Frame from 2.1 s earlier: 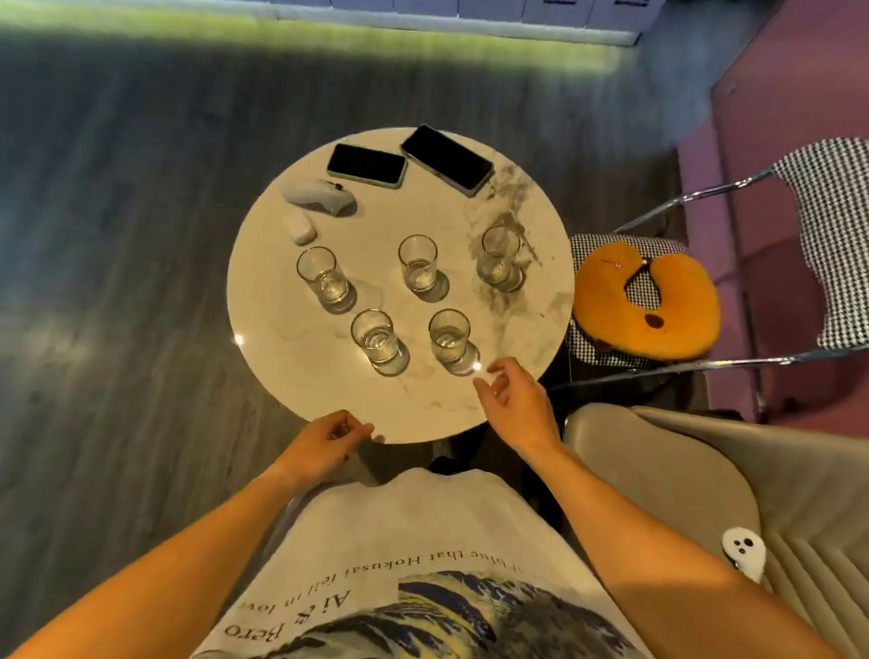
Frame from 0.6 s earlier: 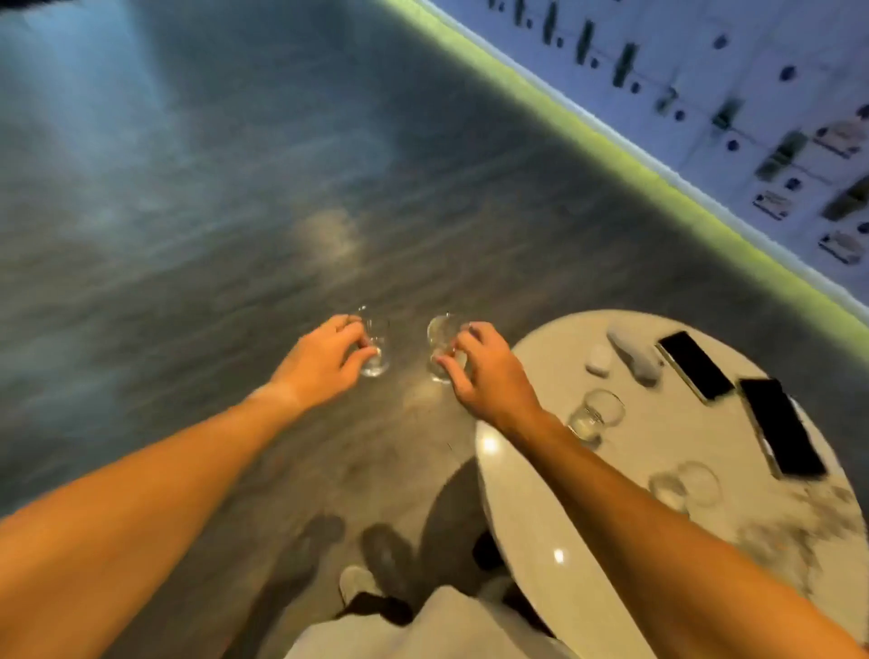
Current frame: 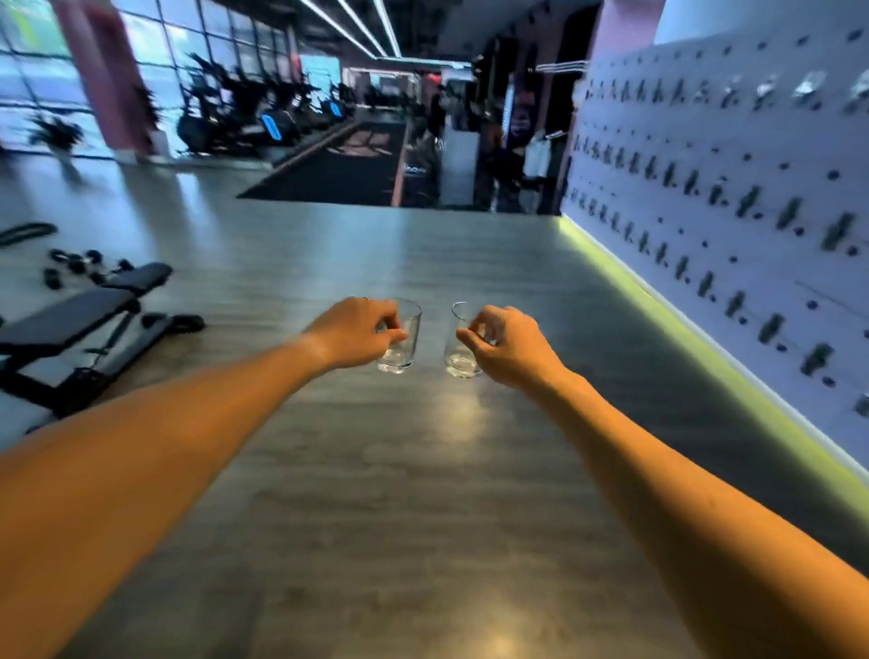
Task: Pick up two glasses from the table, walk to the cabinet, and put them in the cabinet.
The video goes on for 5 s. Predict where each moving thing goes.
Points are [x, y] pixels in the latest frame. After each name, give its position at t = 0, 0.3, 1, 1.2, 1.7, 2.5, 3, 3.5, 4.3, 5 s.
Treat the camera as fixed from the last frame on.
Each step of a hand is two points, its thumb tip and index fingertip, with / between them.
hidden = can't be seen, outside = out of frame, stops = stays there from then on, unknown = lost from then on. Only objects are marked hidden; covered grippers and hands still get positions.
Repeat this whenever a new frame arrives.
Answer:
clear drinking glass: [399, 337] [234, 270] outside outside hidden hidden hidden hidden hidden hidden
clear drinking glass: [466, 340] [312, 265] outside outside outside hidden hidden hidden hidden hidden
left hand: [394, 332]/[386, 335] [239, 269]/[228, 273] outside outside unknown
right hand: [452, 328]/[465, 335] [303, 257]/[312, 261] outside outside outside unknown

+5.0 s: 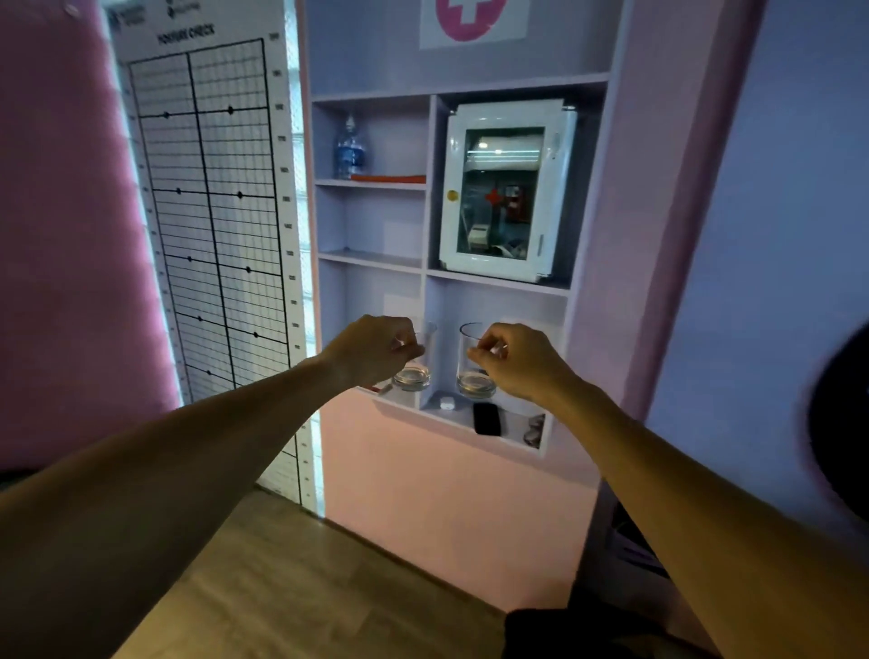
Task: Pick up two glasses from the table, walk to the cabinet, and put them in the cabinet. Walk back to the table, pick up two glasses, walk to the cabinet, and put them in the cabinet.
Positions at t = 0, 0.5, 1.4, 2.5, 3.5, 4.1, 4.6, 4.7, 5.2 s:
clear drinking glass: [413, 356] [333, 310] [310, 245] [334, 244] [335, 242] [335, 242] hidden hidden hidden
clear drinking glass: [477, 360] [378, 310] [341, 243] [355, 241] [350, 240] [350, 240] hidden hidden hidden
left hand: [417, 344]/[404, 349] [340, 299]/[333, 301] [312, 233]/[310, 237] [336, 232]/[329, 227] [339, 234]/[332, 222] [278, 270]/[272, 267] [164, 556]/[155, 569] [167, 623]/[160, 639] outside
right hand: [466, 345]/[473, 350] [374, 297]/[378, 300] [335, 231]/[339, 233] [352, 233]/[355, 223] [363, 233]/[359, 222] [294, 260]/[293, 255] [234, 465]/[234, 468] [239, 506]/[241, 509] [117, 567]/[119, 570]

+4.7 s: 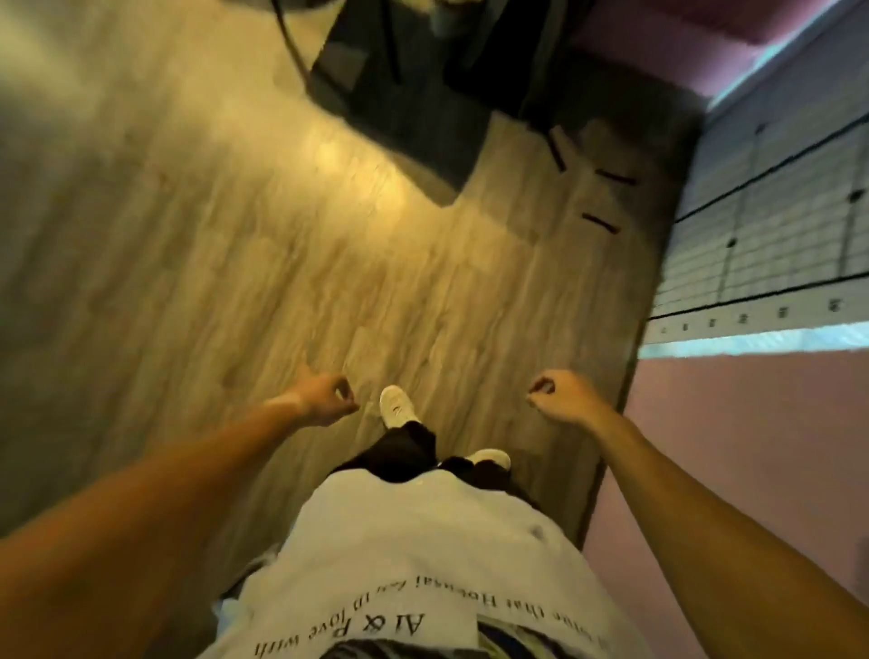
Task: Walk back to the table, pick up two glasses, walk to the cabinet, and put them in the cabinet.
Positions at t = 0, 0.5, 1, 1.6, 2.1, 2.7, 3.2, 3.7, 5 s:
left hand: [360, 403]/[347, 403] [288, 333]/[279, 338] [124, 80]/[128, 92] outside outside outside outside outside outside
right hand: [530, 399]/[530, 397] [422, 275]/[419, 280] [321, 53]/[324, 61] outside outside outside outside outside outside

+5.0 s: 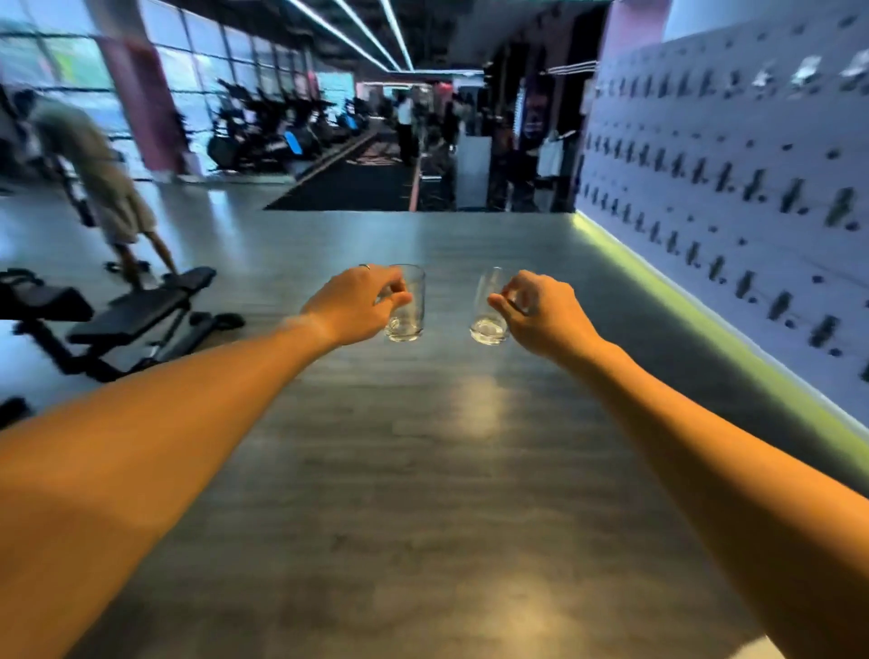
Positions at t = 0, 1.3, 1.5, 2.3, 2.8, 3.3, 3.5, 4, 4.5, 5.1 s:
clear drinking glass: [405, 303] outside outside hidden hidden hidden hidden hidden hidden hidden
clear drinking glass: [492, 306] outside outside outside hidden hidden hidden hidden hidden hidden
left hand: [405, 296]/[398, 302] outside outside unknown
right hand: [492, 296]/[506, 304] outside outside unknown

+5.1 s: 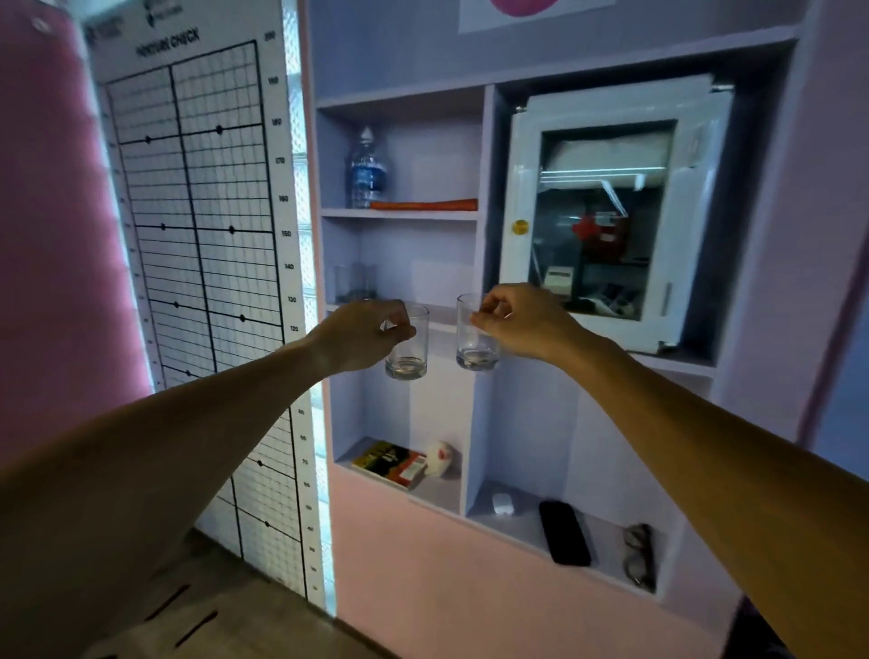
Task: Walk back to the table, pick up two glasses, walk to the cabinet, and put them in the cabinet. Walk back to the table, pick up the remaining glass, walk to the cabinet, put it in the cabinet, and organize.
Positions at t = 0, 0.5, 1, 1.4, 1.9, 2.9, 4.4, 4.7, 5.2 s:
clear drinking glass: [407, 341] [347, 293] [362, 288] [365, 288] [363, 287] [367, 286] hidden hidden hidden
clear drinking glass: [478, 333] [396, 285] [399, 283] [395, 282] [387, 283] [384, 279] hidden hidden hidden
left hand: [407, 324]/[402, 331] [348, 281]/[344, 287] [364, 278]/[360, 282] [366, 278]/[360, 281] [365, 284]/[360, 266] [367, 285]/[355, 269] outside outside outside
right hand: [464, 312]/[473, 315] [392, 274]/[397, 275] [395, 274]/[399, 275] [391, 274]/[394, 277] [382, 276]/[390, 268] [378, 277]/[374, 271] outside outside outside

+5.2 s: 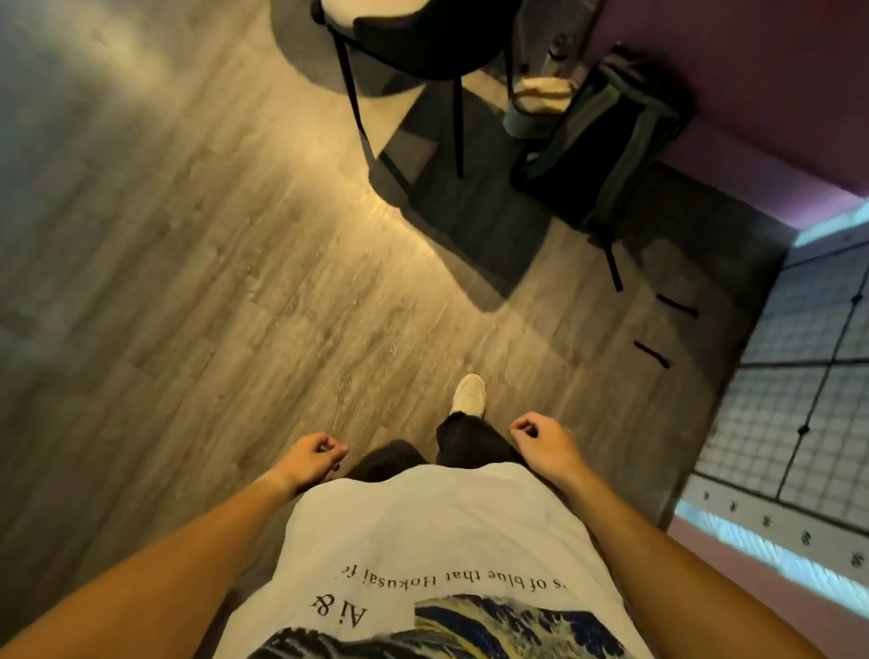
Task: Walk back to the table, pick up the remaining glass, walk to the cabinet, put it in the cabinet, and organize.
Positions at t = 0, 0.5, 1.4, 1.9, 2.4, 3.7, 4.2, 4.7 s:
left hand: [346, 443]/[339, 452] [306, 239]/[304, 238] outside outside outside outside outside outside
right hand: [515, 427]/[508, 431] [440, 207]/[440, 215] outside outside outside outside outside outside

